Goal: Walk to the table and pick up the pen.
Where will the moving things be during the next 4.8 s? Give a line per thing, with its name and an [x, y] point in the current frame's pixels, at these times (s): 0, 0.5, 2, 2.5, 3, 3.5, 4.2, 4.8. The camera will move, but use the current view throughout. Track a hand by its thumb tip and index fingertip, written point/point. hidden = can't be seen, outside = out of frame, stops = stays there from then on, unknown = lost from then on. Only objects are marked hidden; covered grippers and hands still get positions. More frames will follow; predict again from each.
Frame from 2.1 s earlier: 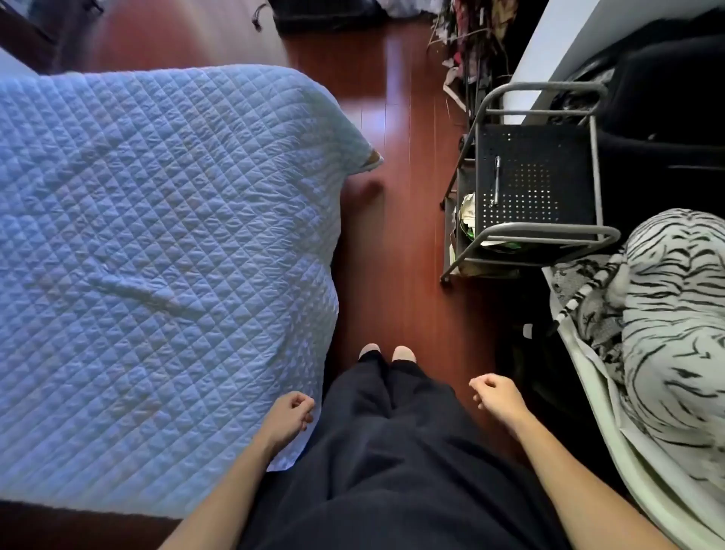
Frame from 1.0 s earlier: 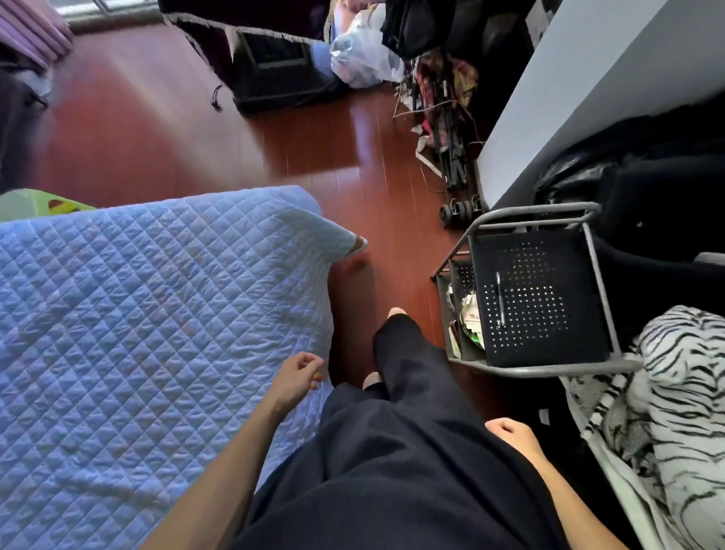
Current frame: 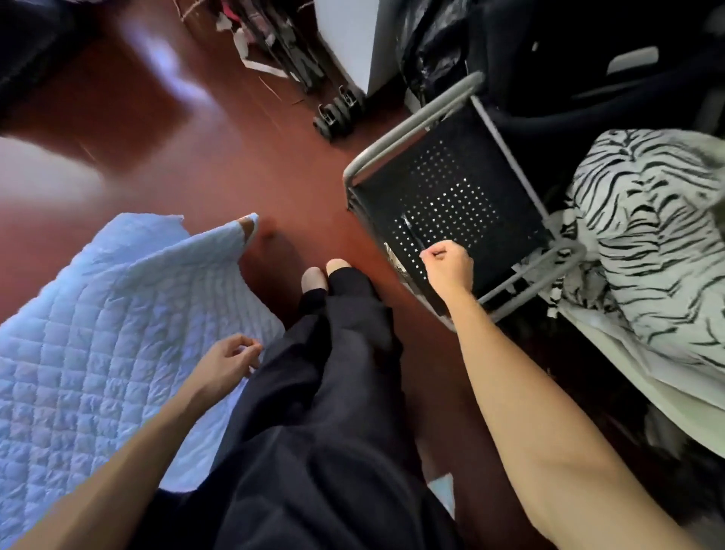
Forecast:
pen barrel with dark grip: [418, 240] [412, 236] [229, 170] [66, 8] outside outside outside outside
clear pen cap with clip: [407, 222] [401, 219] [189, 144] outside outside outside outside outside
left hand: [257, 349]/[259, 359] [281, 313]/[283, 321] [144, 399]/[141, 409] outside outside outside outside outside
right hand: [426, 255]/[425, 258] [410, 238]/[416, 237] [225, 181]/[228, 180] outside outside outside outside outside

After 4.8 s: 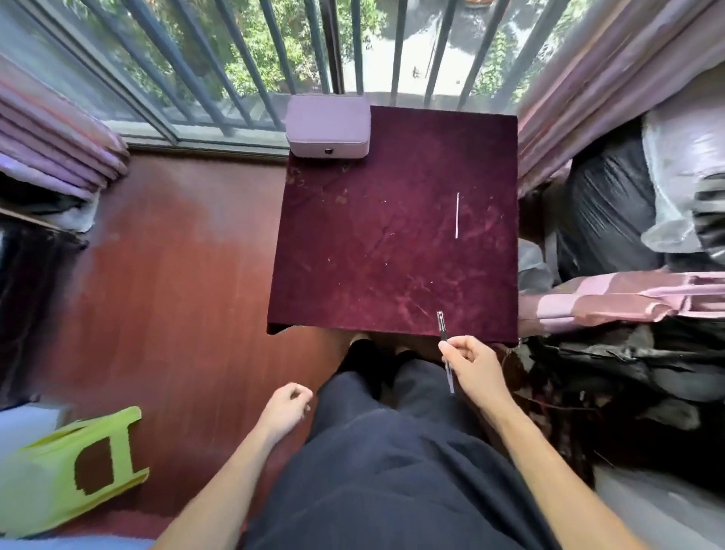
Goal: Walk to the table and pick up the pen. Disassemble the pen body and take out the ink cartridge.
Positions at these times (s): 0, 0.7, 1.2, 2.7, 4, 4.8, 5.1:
pen barrel with dark grip: [447, 363] [404, 314] [389, 295] [383, 262] [365, 255] [370, 259] [382, 261]
clear pen cap with clip: [441, 323] [403, 280] [390, 268] [386, 256] [373, 209] stops
small metal pen nose cone: hidden hidden hidden hidden [371, 247] [371, 250] [384, 255]
left hand: [305, 399]/[310, 405] [397, 296]/[402, 297] [390, 277]/[391, 280] [385, 262]/[392, 269] [371, 248]/[376, 255] [375, 257]/[374, 259] [383, 263]/[384, 264]
right hand: [440, 346]/[442, 352] [400, 303]/[402, 300] [388, 292]/[393, 284] [389, 255]/[384, 259] [373, 197]/[376, 198] [386, 227]/[384, 235] [387, 253]/[385, 256]

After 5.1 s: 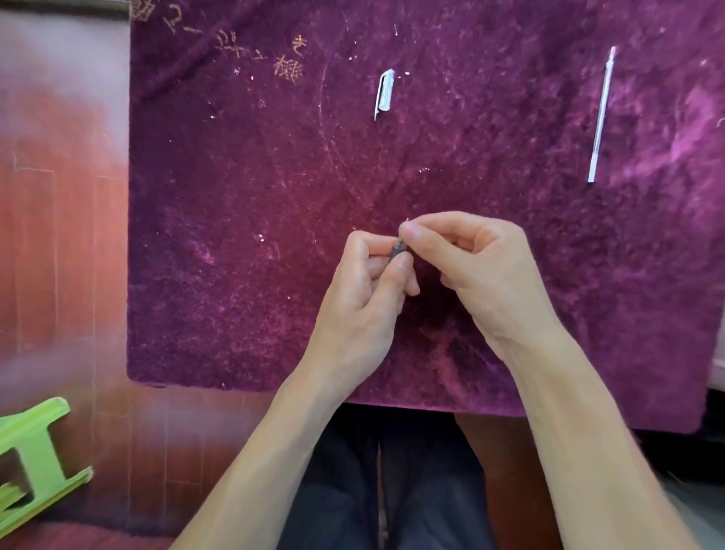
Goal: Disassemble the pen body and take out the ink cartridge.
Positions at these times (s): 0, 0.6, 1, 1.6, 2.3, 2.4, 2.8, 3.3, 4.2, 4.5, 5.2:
pen barrel with dark grip: [397, 254] [418, 267] [424, 260] [423, 258] [426, 255] [427, 253] [434, 252] [438, 254] [382, 200] [376, 188] [380, 188]
small metal pen nose cone: [403, 235] [426, 255] [432, 249] [431, 248] [434, 243] [436, 243] [444, 243] [450, 237] [418, 95] [400, 91] [405, 99]
left hand: [400, 258]/[403, 261] [419, 275]/[421, 280] [415, 268]/[422, 275] [417, 266]/[422, 272] [418, 265]/[424, 270] [420, 263]/[426, 268] [427, 264]/[434, 267] [427, 263]/[436, 267] [377, 209]/[381, 215] [370, 198]/[374, 204] [375, 198]/[379, 204]
right hand: [412, 232]/[407, 237] [437, 244]/[427, 253] [444, 228]/[428, 242] [440, 237]/[435, 248] [444, 236]/[429, 227] [442, 233]/[437, 240] [454, 232]/[442, 239] [463, 232]/[441, 228] [431, 89]/[422, 92] [409, 93]/[404, 93] [407, 101]/[408, 95]

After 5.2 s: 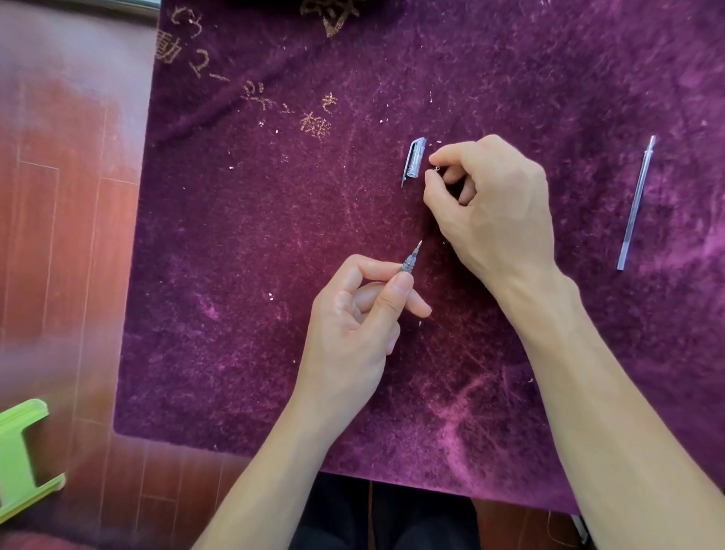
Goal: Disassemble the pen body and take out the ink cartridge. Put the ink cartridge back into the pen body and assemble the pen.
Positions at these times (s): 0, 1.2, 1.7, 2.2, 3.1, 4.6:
pen barrel with dark grip: [406, 269] [471, 355] [478, 353] [492, 337] [549, 299] [513, 295]
thin ink cartridge: [416, 249] [490, 342] [535, 317] [629, 302] [715, 221] [696, 222]
left hand: [399, 278]/[403, 285] [463, 360]/[472, 370] [467, 360]/[476, 370] [481, 347]/[488, 357] [542, 306]/[544, 319] [507, 303]/[509, 315]
right hand: [440, 173]/[440, 164] [491, 339]/[482, 339] [559, 250]/[555, 254] [657, 229]/[650, 240] [718, 156]/[706, 150] [655, 146]/[649, 157]

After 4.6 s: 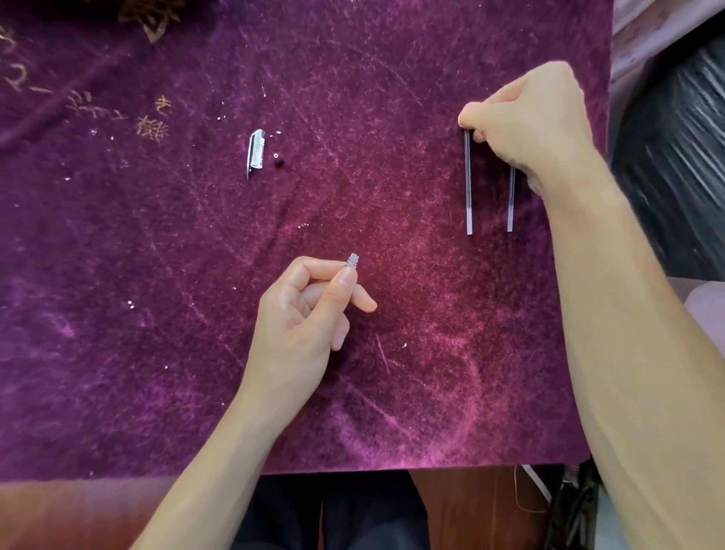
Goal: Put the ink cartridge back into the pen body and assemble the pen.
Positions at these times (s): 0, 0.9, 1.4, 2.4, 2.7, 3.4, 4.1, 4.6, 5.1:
pen barrel with dark grip: [351, 263] [272, 298] [278, 308] [274, 316] [267, 304] [251, 285] [243, 249] [249, 254] [262, 273]
small metal pen nose cone: [278, 159] [278, 159] [278, 159] [278, 159] [278, 159] [278, 159] [278, 159] [277, 149] [275, 242]
thin ink cartridge: [468, 177] [323, 246] [330, 252] [288, 262] [268, 278] [248, 275] [236, 232] [243, 238] [260, 259]
left hand: [345, 272]/[353, 283] [264, 310]/[273, 319] [268, 322]/[278, 329] [264, 328]/[274, 335] [256, 318]/[267, 325] [239, 297]/[256, 302] [235, 262]/[250, 267] [243, 265]/[257, 274] [253, 287]/[269, 291]
right hand: [469, 118]/[471, 128] [368, 191]/[365, 209] [378, 205]/[379, 219] [323, 211]/[319, 220] [298, 239]/[293, 247] [271, 269]/[257, 276] [295, 156]/[296, 143] [284, 152]/[279, 147] [288, 242]/[275, 230]

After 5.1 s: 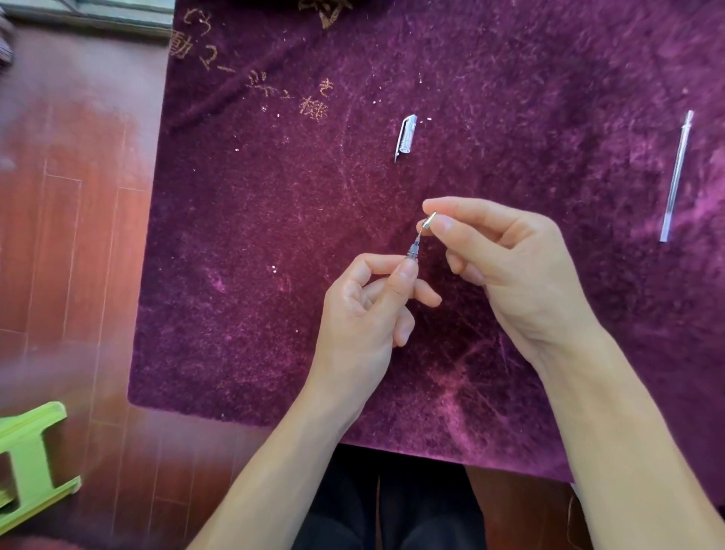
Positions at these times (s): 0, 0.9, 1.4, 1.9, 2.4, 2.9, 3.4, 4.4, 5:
pen barrel with dark grip: [412, 253] [423, 272] [426, 281] [432, 293] [435, 297] [439, 297] [435, 295] [432, 288] [430, 289]
small metal pen nose cone: [427, 223] [428, 259] [432, 267] [441, 275] [442, 281] [445, 287] [438, 286] [436, 280] [436, 272]
left hand: [405, 265]/[413, 271] [415, 281]/[424, 288] [414, 289]/[429, 296] [423, 302]/[436, 305] [427, 307]/[441, 310] [429, 306]/[445, 314] [425, 302]/[441, 311] [420, 300]/[433, 307] [419, 301]/[432, 311]
right hand: [442, 224]/[432, 211] [440, 263]/[432, 236] [448, 270]/[416, 270] [442, 275]/[430, 286] [451, 276]/[434, 282] [451, 280]/[433, 287] [448, 275]/[425, 284] [447, 264]/[422, 276] [443, 277]/[418, 274]

